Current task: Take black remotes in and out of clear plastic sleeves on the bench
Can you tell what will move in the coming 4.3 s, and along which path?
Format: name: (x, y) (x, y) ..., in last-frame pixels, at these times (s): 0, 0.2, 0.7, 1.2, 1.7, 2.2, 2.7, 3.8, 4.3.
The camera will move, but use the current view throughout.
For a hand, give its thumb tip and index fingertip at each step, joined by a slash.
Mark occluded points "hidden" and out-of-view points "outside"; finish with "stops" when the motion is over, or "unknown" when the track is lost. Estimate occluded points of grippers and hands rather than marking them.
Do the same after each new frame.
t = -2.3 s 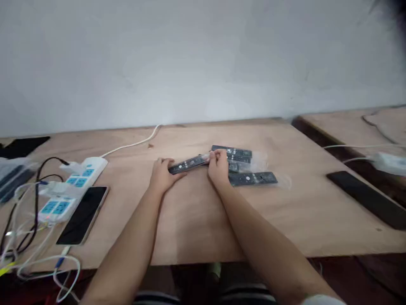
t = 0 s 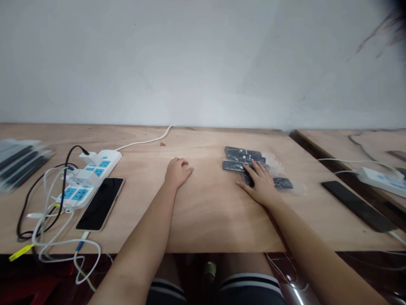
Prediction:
black remote control: (243, 168) (240, 166) (238, 159) (239, 159) (239, 159) (239, 159) (240, 160) (230, 157) (208, 165)
clear plastic sleeve: (247, 169) (245, 167) (243, 159) (243, 159) (243, 159) (243, 159) (244, 160) (235, 157) (213, 164)
black remote control: (273, 183) (269, 179) (263, 169) stops
clear plastic sleeve: (278, 184) (275, 180) (268, 169) stops
right hand: (239, 180)/(244, 165) (236, 173)/(238, 162) (235, 165)/(236, 156) (208, 171)/(204, 164) (208, 171)/(206, 165) (208, 172)/(206, 164) (233, 167)/(229, 156) (224, 159)/(218, 150) (203, 168)/(197, 157)

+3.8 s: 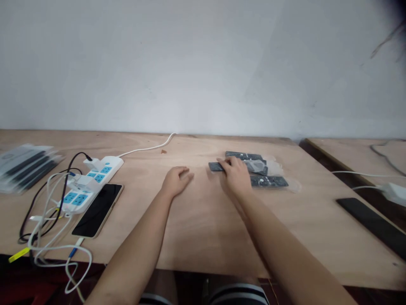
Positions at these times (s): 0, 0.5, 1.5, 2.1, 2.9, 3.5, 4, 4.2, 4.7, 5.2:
black remote control: (230, 168) (206, 175) (191, 167) (193, 170) (191, 170) (195, 167) (199, 164) (198, 165) (199, 164) (199, 167)
clear plastic sleeve: (235, 168) (210, 175) (194, 168) (194, 170) (189, 170) (185, 164) (174, 158) (169, 159) (163, 156) (150, 162)
left hand: (193, 175)/(190, 171) (195, 172)/(191, 178) (173, 159)/(174, 168) (173, 159)/(176, 168) (170, 161)/(169, 171) (173, 159)/(175, 166) (179, 160)/(178, 165) (177, 161)/(177, 166) (178, 162)/(176, 168) (161, 157)/(165, 166)
right hand: (223, 170)/(217, 160) (201, 178)/(196, 167) (215, 167)/(211, 167) (211, 171)/(212, 177) (210, 172)/(209, 173) (214, 168)/(213, 168) (216, 166)/(216, 167) stops

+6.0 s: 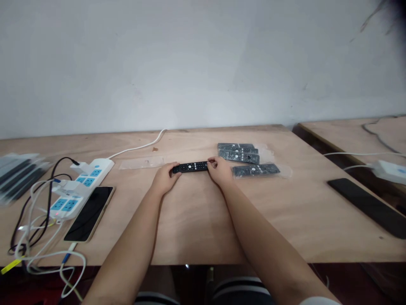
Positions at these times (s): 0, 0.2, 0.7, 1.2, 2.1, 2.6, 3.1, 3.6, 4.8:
black remote control: (256, 170) (256, 170) (256, 170) (255, 171) (206, 163) (195, 161) (179, 155) (179, 157) (179, 159)
clear plastic sleeve: (263, 171) (263, 171) (263, 171) (262, 171) (212, 163) (199, 159) (183, 153) (183, 155) (181, 159)
left hand: (180, 173)/(180, 164) (180, 173)/(180, 164) (180, 172)/(179, 164) (179, 173)/(180, 164) (173, 162)/(174, 165) (181, 165)/(179, 172) (166, 158)/(164, 165) (164, 157)/(162, 165) (162, 158)/(160, 165)
right hand: (209, 163)/(208, 161) (209, 163)/(208, 160) (220, 164)/(215, 157) (248, 175)/(242, 166) (204, 166)/(196, 158) (192, 171)/(181, 164) (209, 159)/(211, 153) (212, 154)/(214, 152) (201, 160)/(198, 156)

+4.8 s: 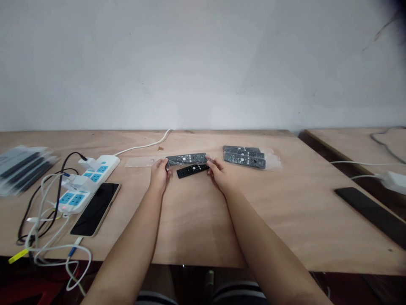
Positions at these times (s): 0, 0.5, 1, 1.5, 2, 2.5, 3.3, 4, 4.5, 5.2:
black remote control: (187, 159) (188, 160) (191, 161) (194, 161) (195, 159) (197, 158) (196, 160) stops
clear plastic sleeve: (189, 159) (189, 160) (189, 161) (189, 162) (187, 160) (181, 158) (172, 162) (167, 157) (161, 162) (163, 160)
left hand: (169, 158)/(166, 164) (170, 157)/(169, 164) (168, 158)/(169, 161) (167, 154)/(172, 159) (177, 159)/(176, 166) (166, 154)/(169, 154) (174, 157)/(174, 163) (161, 155)/(163, 156) (158, 152)/(161, 159) (149, 152)/(169, 155)
right hand: (208, 161)/(204, 157) (208, 162)/(203, 158) (211, 159)/(209, 161) (215, 157)/(214, 159) stops

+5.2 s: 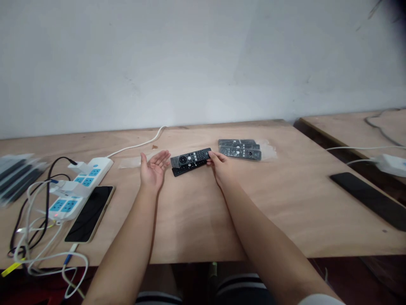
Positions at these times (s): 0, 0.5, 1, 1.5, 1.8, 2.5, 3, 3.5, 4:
left hand: (140, 151)/(162, 153) (152, 151)/(163, 151) (174, 158)/(175, 159) (174, 159)/(175, 163) (173, 158)/(175, 161) (171, 158)/(172, 162) (171, 158)/(172, 161) (175, 160)/(174, 161) (176, 160)/(175, 162)

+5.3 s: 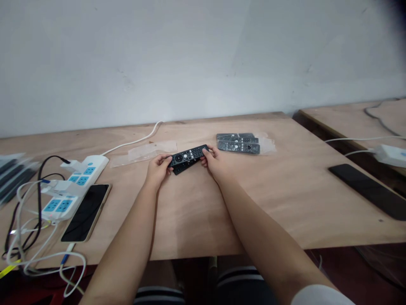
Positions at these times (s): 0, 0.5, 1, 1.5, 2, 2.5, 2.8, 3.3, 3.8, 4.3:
black remote in clear sleeve: (239, 147) (239, 147) (239, 147) (239, 147) (239, 147) (237, 147) (238, 150) (238, 152) (227, 151) (196, 159)
left hand: (174, 157)/(172, 156) (182, 166)/(177, 156) (180, 165)/(176, 156) (183, 169)/(177, 160) (185, 171)/(181, 162) (181, 166)/(178, 162) (181, 165)/(178, 162) (181, 164)/(178, 162) (181, 163)/(178, 160) (190, 166)/(189, 161)
right hand: (201, 148)/(203, 147) (200, 150)/(200, 148) (204, 152)/(204, 148) (204, 153)/(203, 150) (218, 154)/(217, 145) (232, 152)/(233, 139) (232, 152)/(233, 143) (230, 154)/(231, 143) (220, 154)/(217, 147) (193, 163)/(189, 158)

